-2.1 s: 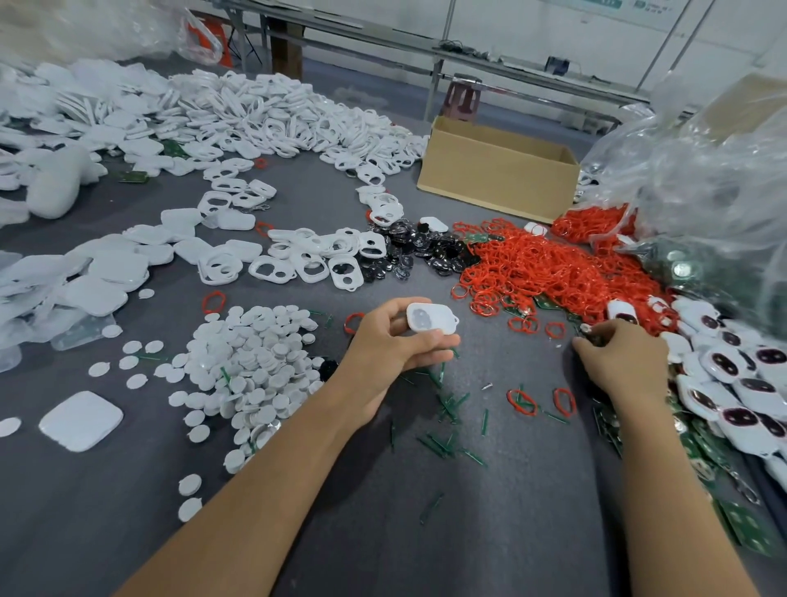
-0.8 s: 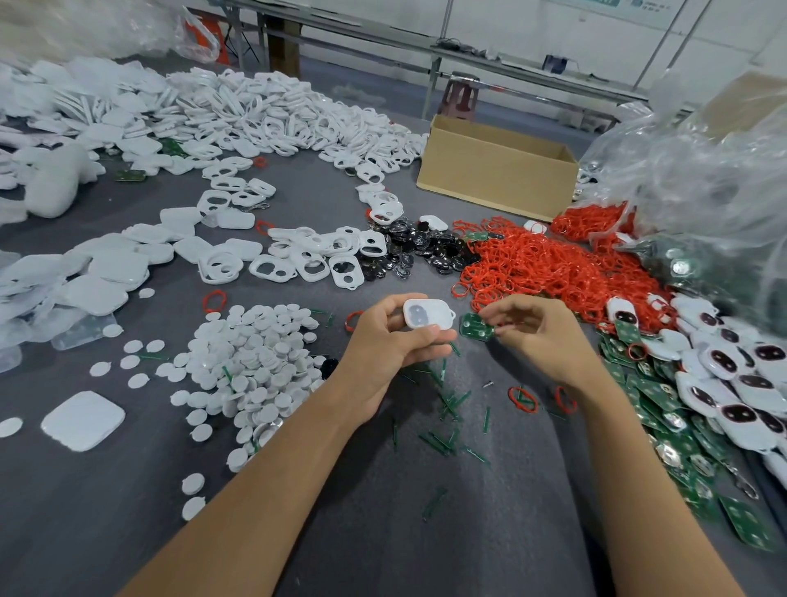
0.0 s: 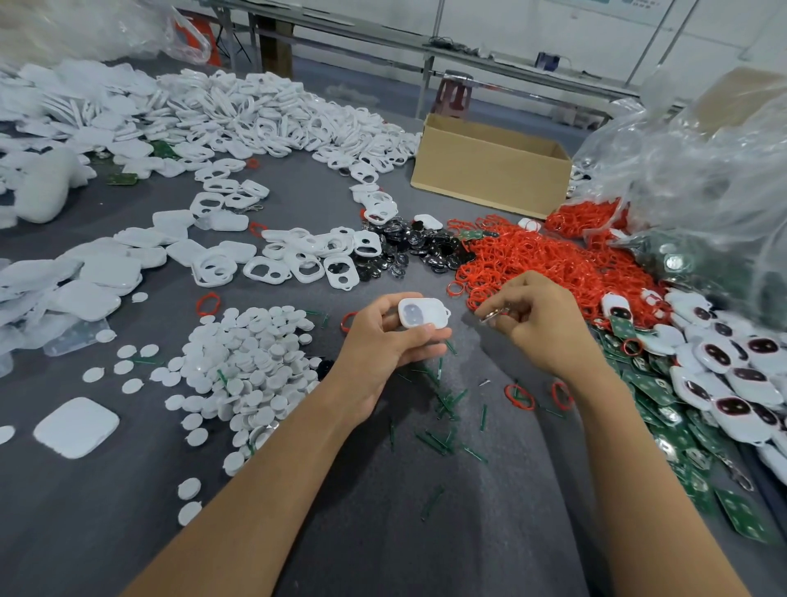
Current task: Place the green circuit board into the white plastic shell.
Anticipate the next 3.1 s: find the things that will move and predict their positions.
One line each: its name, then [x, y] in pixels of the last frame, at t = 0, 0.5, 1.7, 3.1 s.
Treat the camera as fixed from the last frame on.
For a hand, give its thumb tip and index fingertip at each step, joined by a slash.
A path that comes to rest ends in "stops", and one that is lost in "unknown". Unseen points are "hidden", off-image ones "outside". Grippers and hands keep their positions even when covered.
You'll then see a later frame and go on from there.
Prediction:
green circuit board: [494, 316] [437, 302] [424, 318] [420, 312]
left hand: [432, 329]/[425, 300] [449, 338]/[439, 305] [436, 340]/[435, 307] [428, 323]/[433, 307]
right hand: [499, 320]/[476, 313] [438, 311]/[440, 287] [438, 325]/[439, 312] [431, 322]/[431, 308]

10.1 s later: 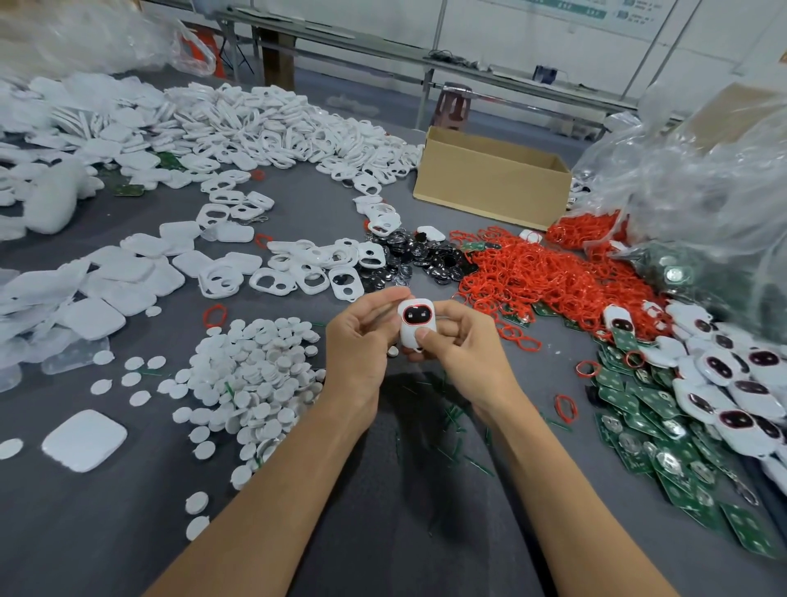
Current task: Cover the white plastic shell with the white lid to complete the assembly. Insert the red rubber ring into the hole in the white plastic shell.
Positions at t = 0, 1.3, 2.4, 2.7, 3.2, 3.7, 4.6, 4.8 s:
white plastic shell with two holes: [346, 283] [346, 283] [365, 303] [351, 303] [393, 327] [403, 337] stops
red rubber ring: hidden hidden hidden hidden [436, 311] [434, 323] [425, 321] [423, 320]
left hand: [405, 335]/[408, 306] [389, 331]/[404, 306] [357, 290]/[373, 292] [346, 297]/[360, 293] [396, 315]/[403, 293] [432, 323]/[436, 314] [433, 328]/[435, 324] [425, 324]/[427, 320]
right hand: [417, 333]/[409, 314] [644, 327]/[644, 317] [400, 294]/[377, 293] [380, 327]/[380, 324] [438, 319]/[443, 302] [435, 326]/[438, 319] [442, 328]/[423, 305] [432, 325]/[431, 314]

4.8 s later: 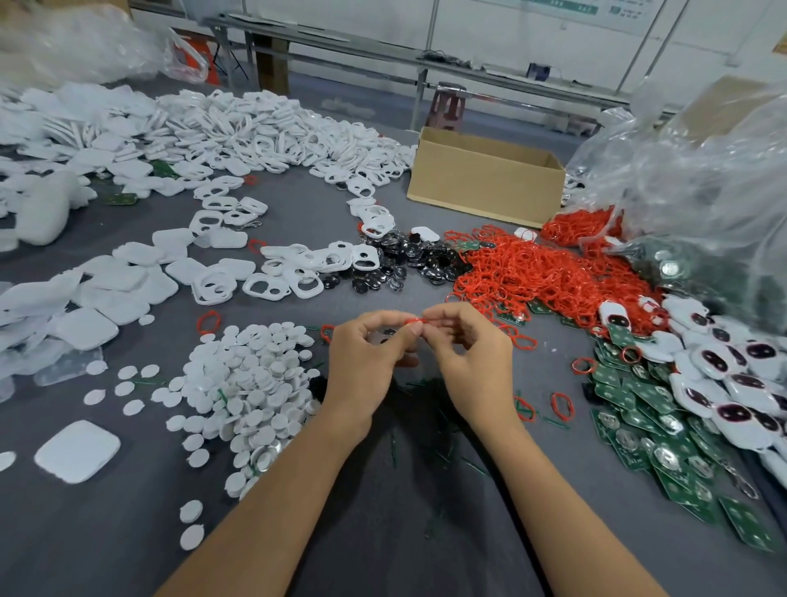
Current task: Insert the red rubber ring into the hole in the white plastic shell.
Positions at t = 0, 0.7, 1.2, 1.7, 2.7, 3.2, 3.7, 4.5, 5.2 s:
white plastic shell with two holes: [391, 337] [389, 334] [404, 346] [409, 339] [411, 344] [417, 344] [417, 347] [416, 342] [432, 345]
red rubber ring: [417, 321] [422, 324] [418, 328] [415, 327] [416, 327] [420, 325] [422, 329] [420, 325] [439, 331]
left hand: [419, 325]/[420, 321] [417, 323]/[421, 322] [415, 336]/[430, 319] [422, 344]/[418, 314] [408, 324]/[424, 317] [412, 327]/[436, 318] [415, 324]/[438, 321] [408, 322]/[432, 314] [429, 328]/[449, 317]
right hand: [425, 326]/[425, 315] [425, 329]/[426, 324] [425, 339]/[432, 322] [424, 337]/[425, 317] [424, 336]/[420, 323] [428, 334]/[423, 317] [427, 341]/[420, 323] [423, 334]/[426, 310] [447, 341]/[440, 340]

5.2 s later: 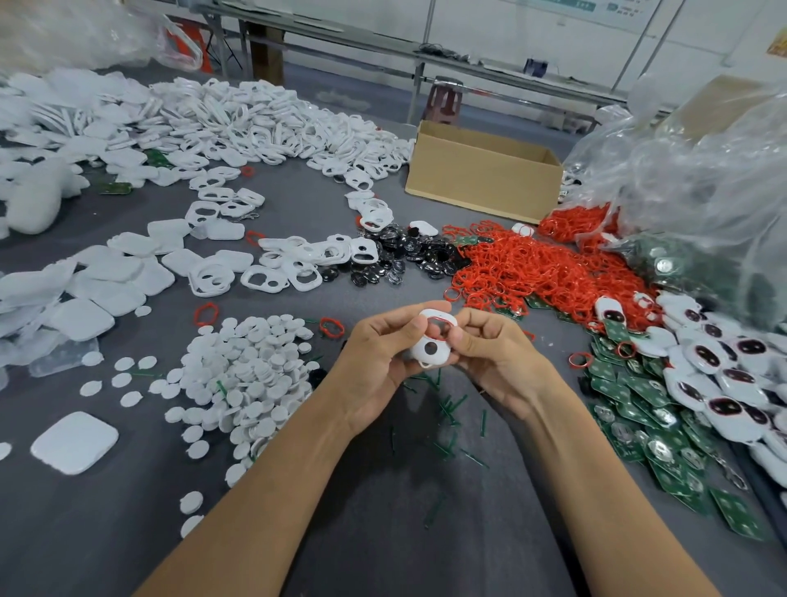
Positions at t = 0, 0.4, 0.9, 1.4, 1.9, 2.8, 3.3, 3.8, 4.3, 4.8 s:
white plastic shell with two holes: [433, 338] [434, 340] [421, 329] stops
red rubber ring: [439, 325] [439, 325] [430, 318] [424, 313] [423, 314] [423, 315] [423, 319] [436, 308] [426, 316] [426, 316]
left hand: [429, 321]/[449, 310] [429, 323]/[450, 309] [424, 317]/[432, 296] [415, 311]/[419, 295] [412, 307]/[423, 297] [419, 315]/[423, 296] [422, 314]/[423, 299] [420, 312]/[423, 297] [418, 311]/[423, 296] [413, 308]/[423, 296]
right hand: [447, 334]/[440, 333] [447, 333]/[438, 331] [429, 318]/[434, 316] [434, 310]/[441, 322] [435, 311]/[439, 318] [429, 321]/[432, 325] [426, 321]/[428, 314] [444, 308]/[445, 305] [436, 314]/[433, 310] [437, 310]/[435, 310]

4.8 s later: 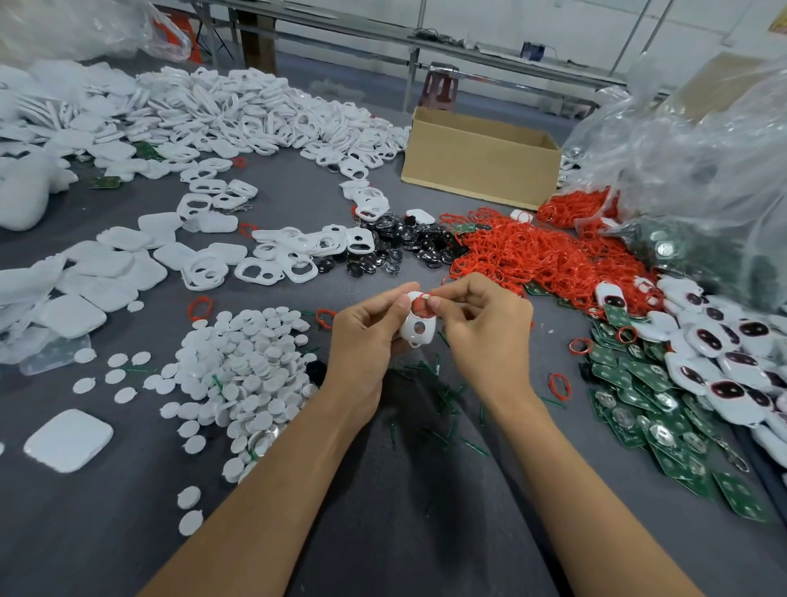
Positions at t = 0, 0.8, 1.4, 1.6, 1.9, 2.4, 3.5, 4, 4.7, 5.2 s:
white plastic shell with two holes: [418, 320] [416, 324] [418, 322] [418, 322] [415, 323] [417, 324] [413, 330] [415, 330] [414, 337] [414, 337]
left hand: [410, 297]/[420, 285] [415, 301]/[423, 290] [412, 299]/[420, 289] [413, 298]/[420, 288] [412, 300]/[418, 290] [421, 304]/[424, 291] [415, 312]/[421, 295] [413, 313]/[418, 299] [415, 317]/[420, 303] [411, 314]/[414, 305]
right hand: [434, 299]/[432, 298] [437, 304]/[429, 306] [434, 300]/[435, 303] [434, 299]/[432, 303] [432, 301]/[430, 308] [436, 304]/[433, 310] [429, 309]/[427, 312] [428, 306]/[427, 308] [431, 321]/[433, 323] [426, 316]/[425, 316]

